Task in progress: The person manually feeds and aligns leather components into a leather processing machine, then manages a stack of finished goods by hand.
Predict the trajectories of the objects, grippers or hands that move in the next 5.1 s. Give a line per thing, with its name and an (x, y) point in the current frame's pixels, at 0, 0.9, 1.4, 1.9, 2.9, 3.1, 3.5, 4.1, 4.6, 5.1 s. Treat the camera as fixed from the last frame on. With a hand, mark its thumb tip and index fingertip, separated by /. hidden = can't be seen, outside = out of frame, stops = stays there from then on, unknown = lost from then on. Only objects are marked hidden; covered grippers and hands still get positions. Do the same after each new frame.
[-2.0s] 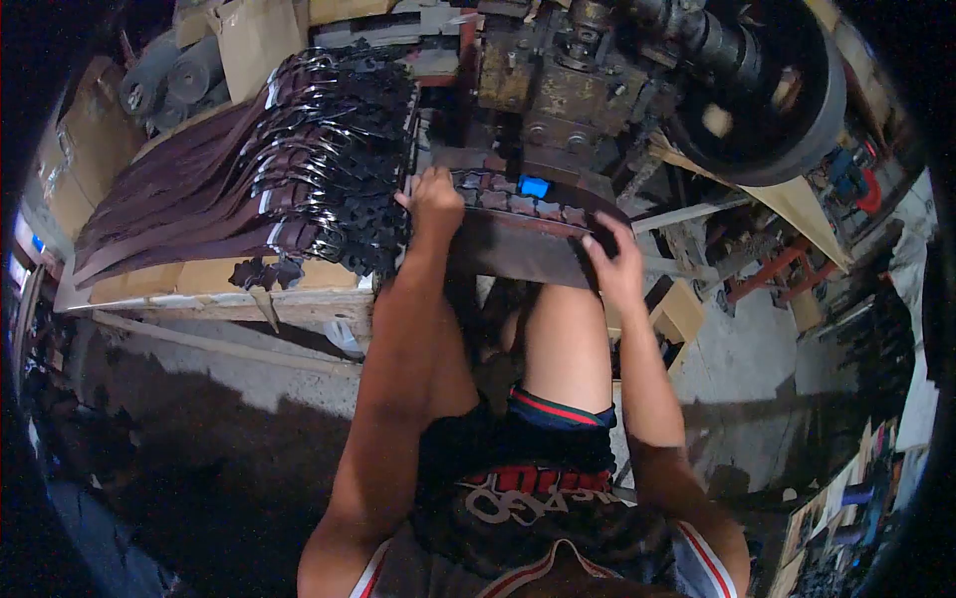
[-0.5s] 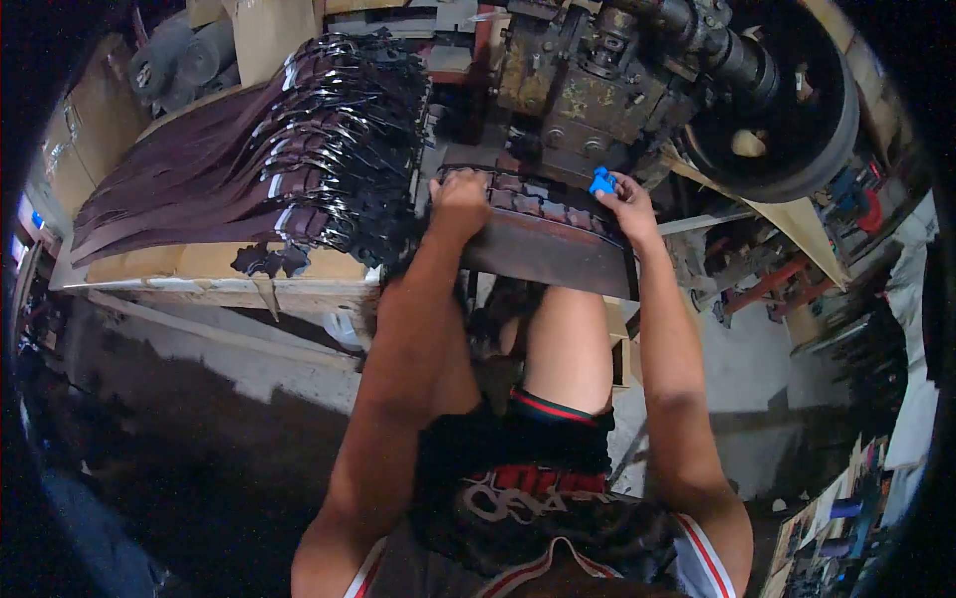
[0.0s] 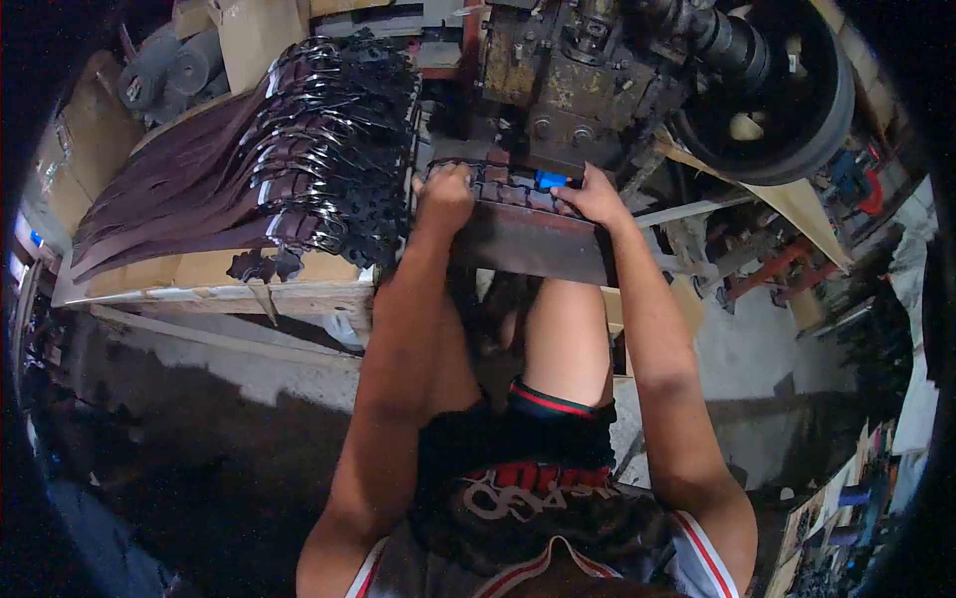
blue cutting die: (550, 181) (550, 181) (543, 180) (543, 180) (537, 179) (537, 179) (538, 179) (538, 179) (560, 179) (622, 236)
left hand: (466, 179)/(465, 171) (461, 176)/(462, 174) (452, 178)/(455, 171) (447, 180)/(448, 174) (449, 178)/(447, 166) (447, 181)/(445, 166) (448, 176)/(449, 171) (451, 172)/(451, 168) (488, 192)/(497, 177) (521, 186)/(522, 166)
right hand: (554, 193)/(558, 169) (556, 194)/(558, 172) (574, 198)/(581, 165) (563, 196)/(569, 170) (545, 192)/(546, 162) (545, 193)/(544, 162) (612, 215)/(633, 181) (657, 237)/(672, 223) (568, 178)/(579, 160) (632, 243)/(624, 235)

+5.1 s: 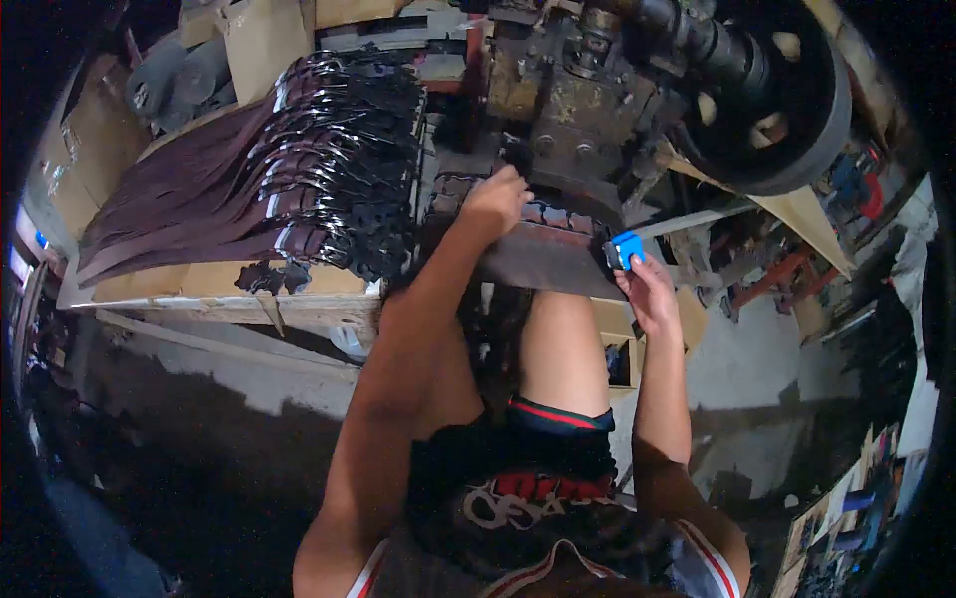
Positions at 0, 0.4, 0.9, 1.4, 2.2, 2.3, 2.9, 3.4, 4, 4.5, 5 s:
blue cutting die: (624, 250) (603, 261) (589, 261) (591, 262) (587, 249) (583, 253) (593, 271) (622, 480) (625, 486) (667, 417) (605, 220)
grey hide-shaped leather tag: hidden hidden hidden hidden (587, 246) (584, 249) (579, 269) (645, 356) hidden hidden hidden
thin pick tool: hidden hidden hidden hidden (535, 242) (532, 239) (558, 259) (645, 332) (679, 344) hidden hidden
left hand: (525, 201)/(525, 180) (544, 200)/(544, 183) (527, 197)/(528, 186) (469, 151)/(472, 153) (537, 239)/(531, 237) (536, 248)/(530, 243) (562, 264)/(558, 254) (658, 348)/(663, 339) (682, 358)/(681, 336) (525, 227)/(514, 189) (490, 216)/(455, 196)
right hand: (634, 257)/(626, 248) (607, 266)/(608, 249) (590, 277)/(596, 248) (595, 267)/(608, 231) (612, 242)/(584, 234) (610, 245)/(582, 237) (613, 267)/(586, 257) (637, 474)/(622, 472) (636, 481)/(626, 480) (679, 413)/(666, 412) (602, 233)/(616, 202)

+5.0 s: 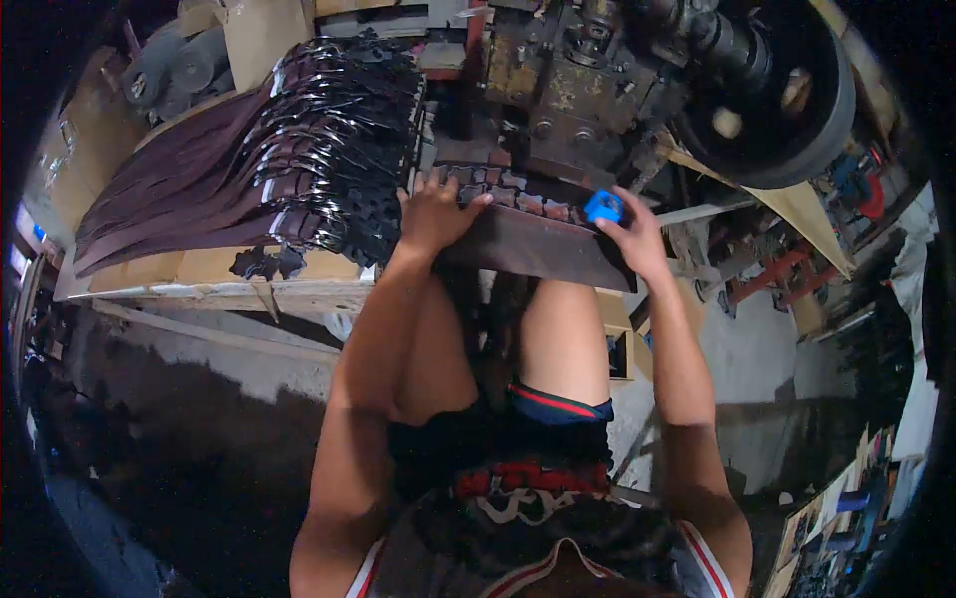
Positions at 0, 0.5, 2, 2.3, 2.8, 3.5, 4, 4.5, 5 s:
blue cutting die: (603, 208) (544, 185) (544, 185) (544, 185) (544, 185) (544, 185) (544, 185) (544, 185) (597, 175)
left hand: (488, 202)/(452, 181) (491, 212)/(477, 177) (481, 216)/(469, 180) (480, 216)/(467, 181) (479, 215)/(464, 183) (479, 217)/(467, 184) (481, 217)/(468, 183) (484, 219)/(475, 183) (482, 204)/(455, 176)
right hand: (601, 221)/(615, 191) (545, 196)/(557, 172) (578, 207)/(576, 191) (579, 206)/(576, 191) (582, 208)/(579, 194) (581, 263)/(584, 251) (586, 263)/(590, 254) (568, 202)/(582, 179) (591, 185)/(600, 170)

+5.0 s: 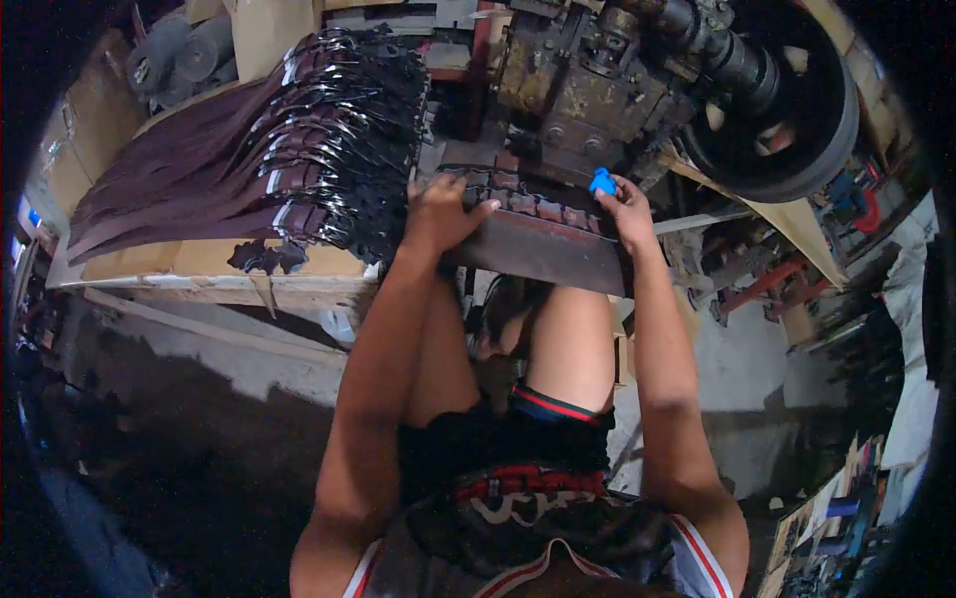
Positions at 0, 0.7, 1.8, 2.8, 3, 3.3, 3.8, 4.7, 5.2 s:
blue cutting die: (602, 182) (581, 227) (599, 242) (569, 191) (565, 191) (561, 191) stops
left hand: (490, 206)/(463, 177) (535, 194)/(529, 167) (516, 214)/(515, 188) (512, 189)/(495, 175) (507, 196)/(494, 178) (506, 195)/(495, 179) (496, 187)/(487, 177) (490, 187)/(485, 183) (477, 186)/(476, 183)
right hand: (596, 192)/(605, 177) (578, 244)/(590, 217) (601, 251)/(606, 232) (566, 196)/(575, 173) (563, 202)/(573, 176) (562, 204)/(567, 177) (563, 204)/(569, 179) (582, 208)/(591, 176) (581, 208)/(584, 191)

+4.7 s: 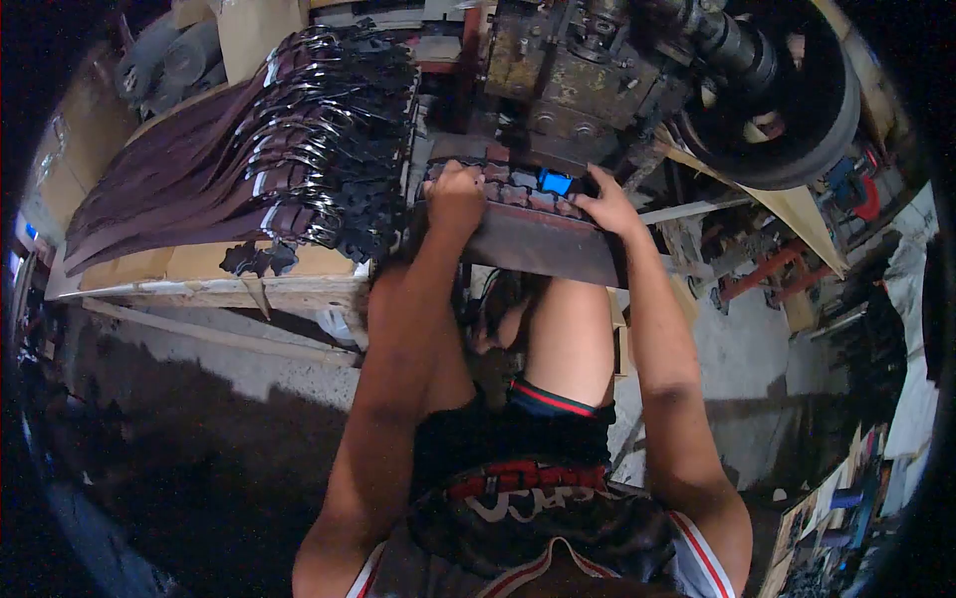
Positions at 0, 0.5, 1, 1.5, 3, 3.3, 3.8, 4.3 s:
blue cutting die: (554, 182) (554, 182) (554, 182) (554, 182) (623, 196) (574, 181) (559, 183) (560, 184)
left hand: (481, 180)/(476, 176) (468, 179)/(467, 176) (470, 177)/(466, 171) (472, 178)/(467, 172) (512, 199)/(510, 178) (500, 206)/(495, 185) stops
right hand: (577, 198)/(585, 165) (575, 199)/(578, 181) (593, 187)/(591, 178) (603, 184)/(600, 175) (618, 201)/(622, 187) (570, 189)/(583, 155) (558, 194)/(574, 162) (558, 196)/(571, 165)

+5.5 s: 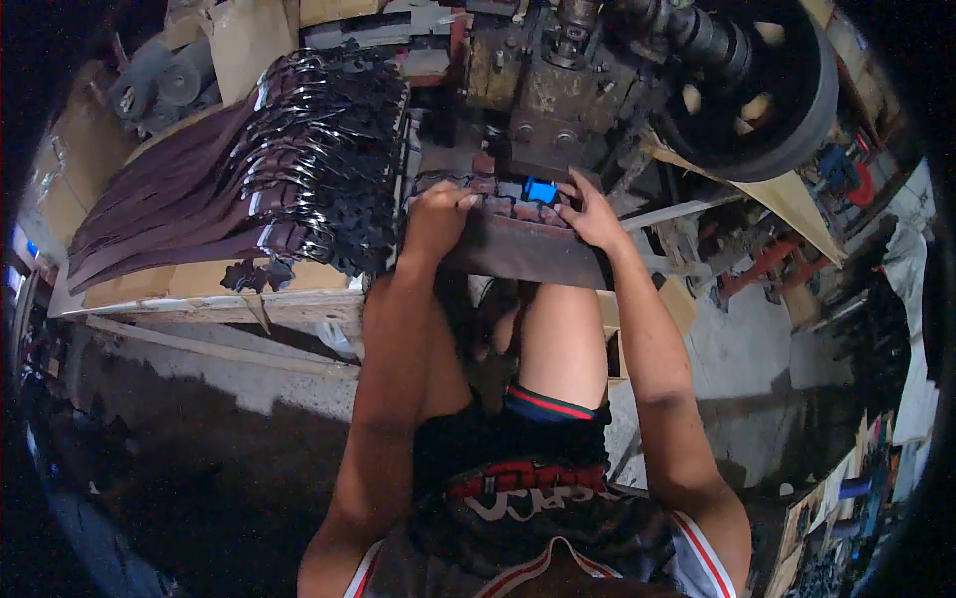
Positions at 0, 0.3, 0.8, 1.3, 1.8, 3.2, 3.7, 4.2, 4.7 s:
blue cutting die: (541, 191) (537, 192) (537, 192) (537, 192) (561, 179) (599, 255) stops
grey hide-shaped leather tag: hidden hidden hidden hidden hidden hidden (539, 211) (619, 218) (609, 246)
left hand: (473, 198)/(470, 194) (469, 197)/(464, 195) (470, 198)/(465, 196) (470, 200)/(466, 197) (467, 202)/(461, 199) (521, 222)/(521, 181) (516, 220)/(520, 203) (523, 224)/(524, 214) (522, 221)/(536, 209)
right hand: (560, 209)/(571, 169) (558, 210)/(571, 171) (607, 249)/(623, 224) (610, 253)/(625, 230) (557, 182)/(563, 174) (531, 220)/(534, 198) (549, 212)/(551, 211) (631, 219)/(622, 213) (624, 254)/(622, 238)

